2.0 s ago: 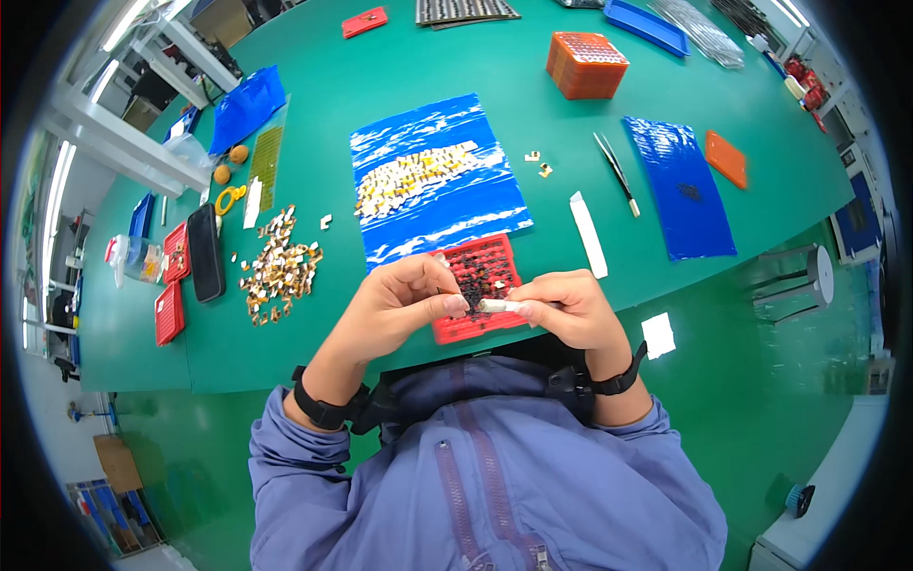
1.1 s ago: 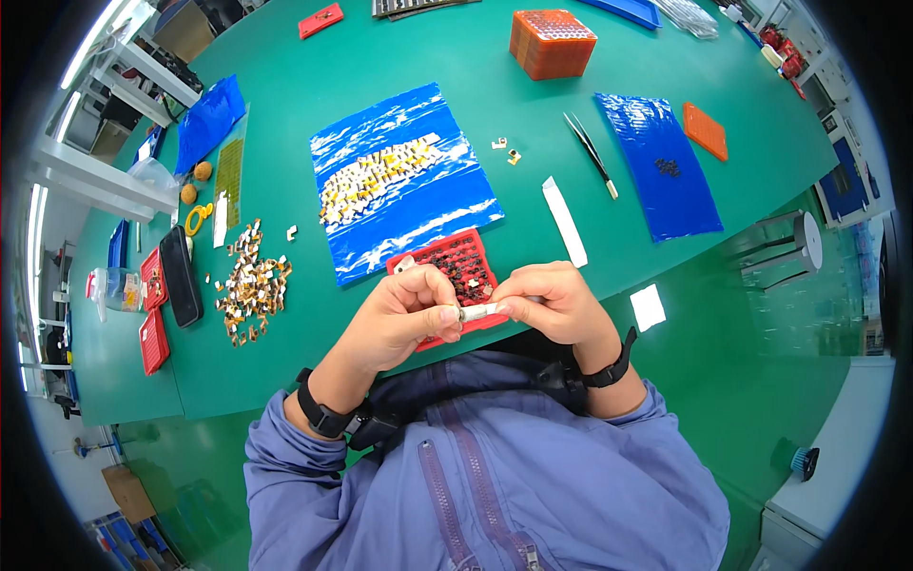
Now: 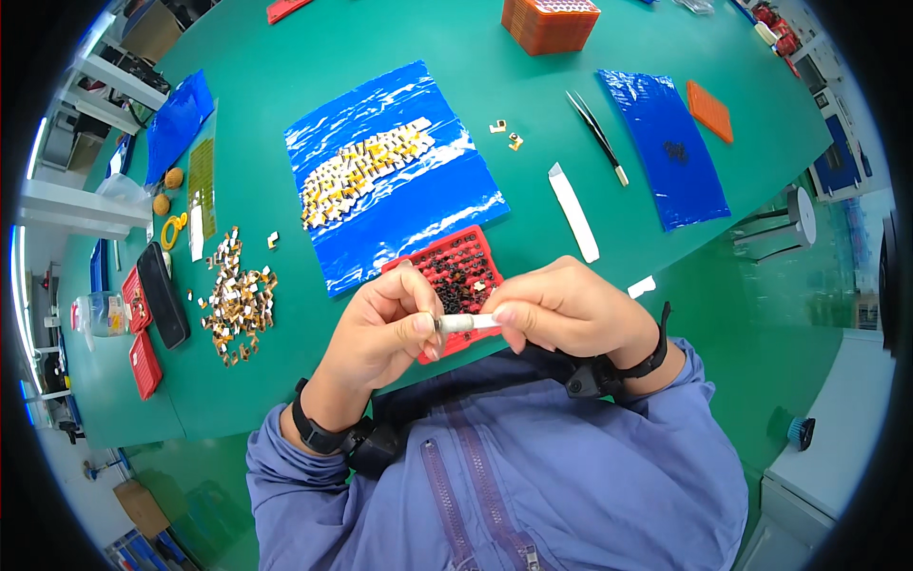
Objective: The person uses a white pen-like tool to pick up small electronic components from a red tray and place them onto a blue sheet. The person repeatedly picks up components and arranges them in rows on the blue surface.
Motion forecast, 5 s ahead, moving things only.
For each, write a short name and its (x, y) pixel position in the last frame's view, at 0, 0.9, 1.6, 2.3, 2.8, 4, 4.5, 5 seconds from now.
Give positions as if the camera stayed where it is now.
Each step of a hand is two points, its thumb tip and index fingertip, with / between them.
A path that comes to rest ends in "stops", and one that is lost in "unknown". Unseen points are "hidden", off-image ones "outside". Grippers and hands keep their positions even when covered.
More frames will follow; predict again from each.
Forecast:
white pen-like tool: (485, 321) (504, 325) (514, 331) (483, 331) (539, 281) (614, 393) (601, 397) (592, 394)
flat white craft knife: (573, 213) (573, 213) (573, 213) (573, 213) (573, 213) (528, 382) (517, 383) (511, 380)
small gold and white component: (437, 325) (438, 340) (448, 347) (446, 338) (439, 317) (468, 379) stops
left hand: (427, 313)/(422, 310) (426, 337)/(423, 329) (434, 340)/(430, 334) (435, 332)/(430, 327) (428, 305)/(423, 304) (459, 381)/(462, 386) (454, 385)/(463, 388) (454, 386)/(462, 385)
right hand: (496, 327)/(485, 323) (495, 334)/(496, 323) (505, 350)/(515, 340) (498, 345)/(505, 332) (524, 288)/(524, 271) (552, 398)/(539, 378) (543, 399)/(530, 380) (537, 397)/(524, 377)

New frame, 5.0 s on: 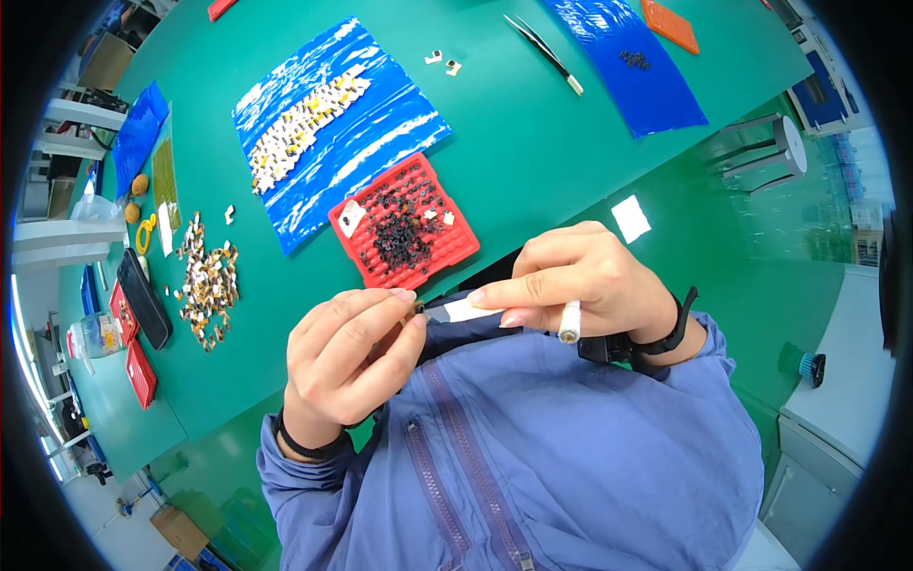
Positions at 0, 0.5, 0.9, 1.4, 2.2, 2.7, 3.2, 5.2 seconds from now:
white pen-like tool: (571, 317) (560, 330) (556, 328) (551, 314) (546, 272) (512, 213) (522, 217) (587, 153)
flat white craft knife: (469, 308) (464, 311) (467, 307) (464, 293) (451, 251) (458, 208) (466, 212) (492, 149)
small gold and white component: (418, 308) (415, 314) (415, 318) (411, 315) (409, 297) (414, 290) hidden hidden
left hand: (410, 325)/(415, 320) (408, 331)/(413, 322) (412, 335)/(409, 321) (412, 321)/(400, 310) (410, 308)/(401, 299) (409, 301)/(406, 294) (301, 181)/(294, 179) (408, 232)/(403, 221)
right hand: (507, 328)/(484, 303) (509, 329)/(483, 307) (507, 323)/(483, 306) (500, 306)/(475, 293) (488, 272)/(462, 247) (479, 218)/(457, 201) (501, 222)/(468, 209) (543, 141)/(528, 134)

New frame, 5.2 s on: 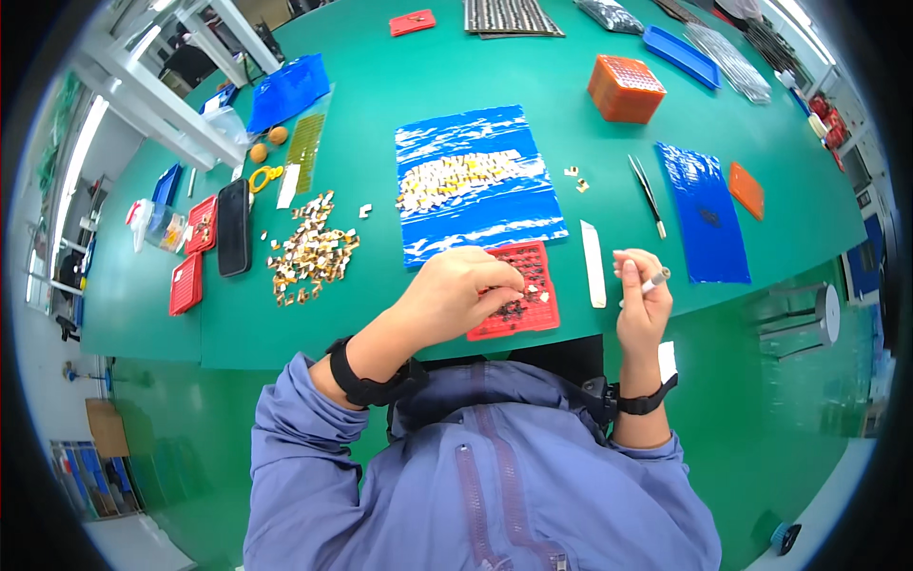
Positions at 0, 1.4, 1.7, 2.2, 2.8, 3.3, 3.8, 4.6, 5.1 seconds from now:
white pen-like tool: (653, 283) (618, 269) (591, 283) (531, 311) (522, 313) (517, 314) (517, 312) (522, 310) (541, 309)
left hand: (513, 293)/(514, 284) (406, 254)/(408, 245) (386, 261)/(382, 259) (480, 298)/(476, 297) (477, 306)/(477, 305) (477, 304)/(475, 301) (470, 300)/(469, 301) (477, 301)/(477, 303) (481, 300)/(484, 303)
right hand: (627, 264)/(618, 256) (617, 278)/(611, 272) (590, 286)/(588, 273) (542, 310)/(538, 305) (535, 312)/(530, 313) (532, 320)/(528, 316) (525, 319)/(530, 317) (529, 310)/(526, 314) (531, 313)/(531, 308)

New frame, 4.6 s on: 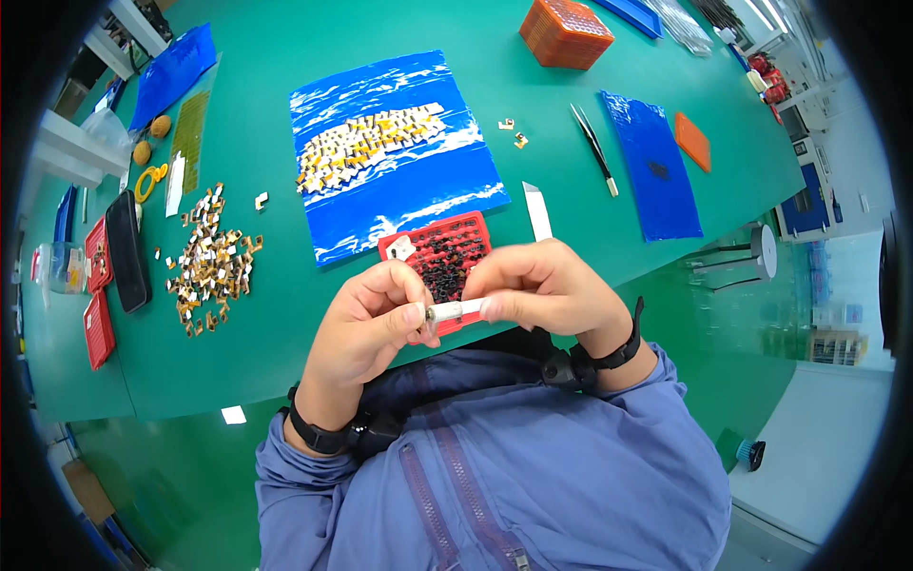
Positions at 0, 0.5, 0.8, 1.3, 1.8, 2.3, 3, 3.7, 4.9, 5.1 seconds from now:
white pen-like tool: (472, 305) (494, 300) (478, 306) (506, 285) (544, 223) (545, 228) (543, 239) stops
small gold and white component: (428, 314) (436, 311) (436, 311) (438, 304) (432, 302) (446, 311) (466, 356) hidden hidden hidden
left hand: (417, 307)/(417, 306) (421, 302)/(424, 303) (423, 303)/(424, 306) (428, 298)/(427, 301) (421, 300)/(414, 289) (442, 315)/(432, 311) (450, 362)/(462, 376) (390, 153)/(378, 149) (284, 140)/(274, 128) (234, 217)/(227, 207)
right hand: (481, 305)/(477, 308) (483, 308)/(481, 299) (488, 310)/(485, 302) (498, 295)/(497, 280) (544, 232)/(549, 220) (539, 230)/(541, 224) (534, 240)/(537, 233) stops

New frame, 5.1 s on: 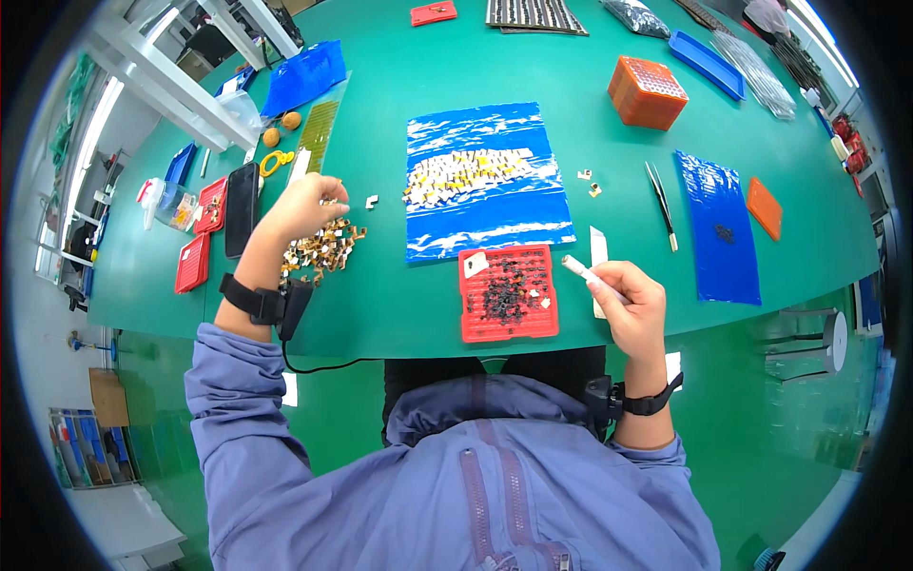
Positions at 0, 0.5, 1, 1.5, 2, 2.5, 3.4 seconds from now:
white pen-like tool: (595, 280) (591, 278) (605, 277) (535, 327) (515, 328) (515, 327) (537, 322)
left hand: (346, 209)/(342, 200) (344, 212)/(338, 211) (442, 289)/(444, 282) (473, 310)/(474, 301) (466, 307)/(466, 304) (471, 307)/(470, 308) (478, 302)/(475, 305)
right hand: (591, 283)/(593, 277) (591, 280)/(594, 276) (600, 285)/(603, 275) (543, 325)/(536, 322) (523, 331)/(519, 326) (523, 341)/(524, 332) (532, 320)/(529, 315)

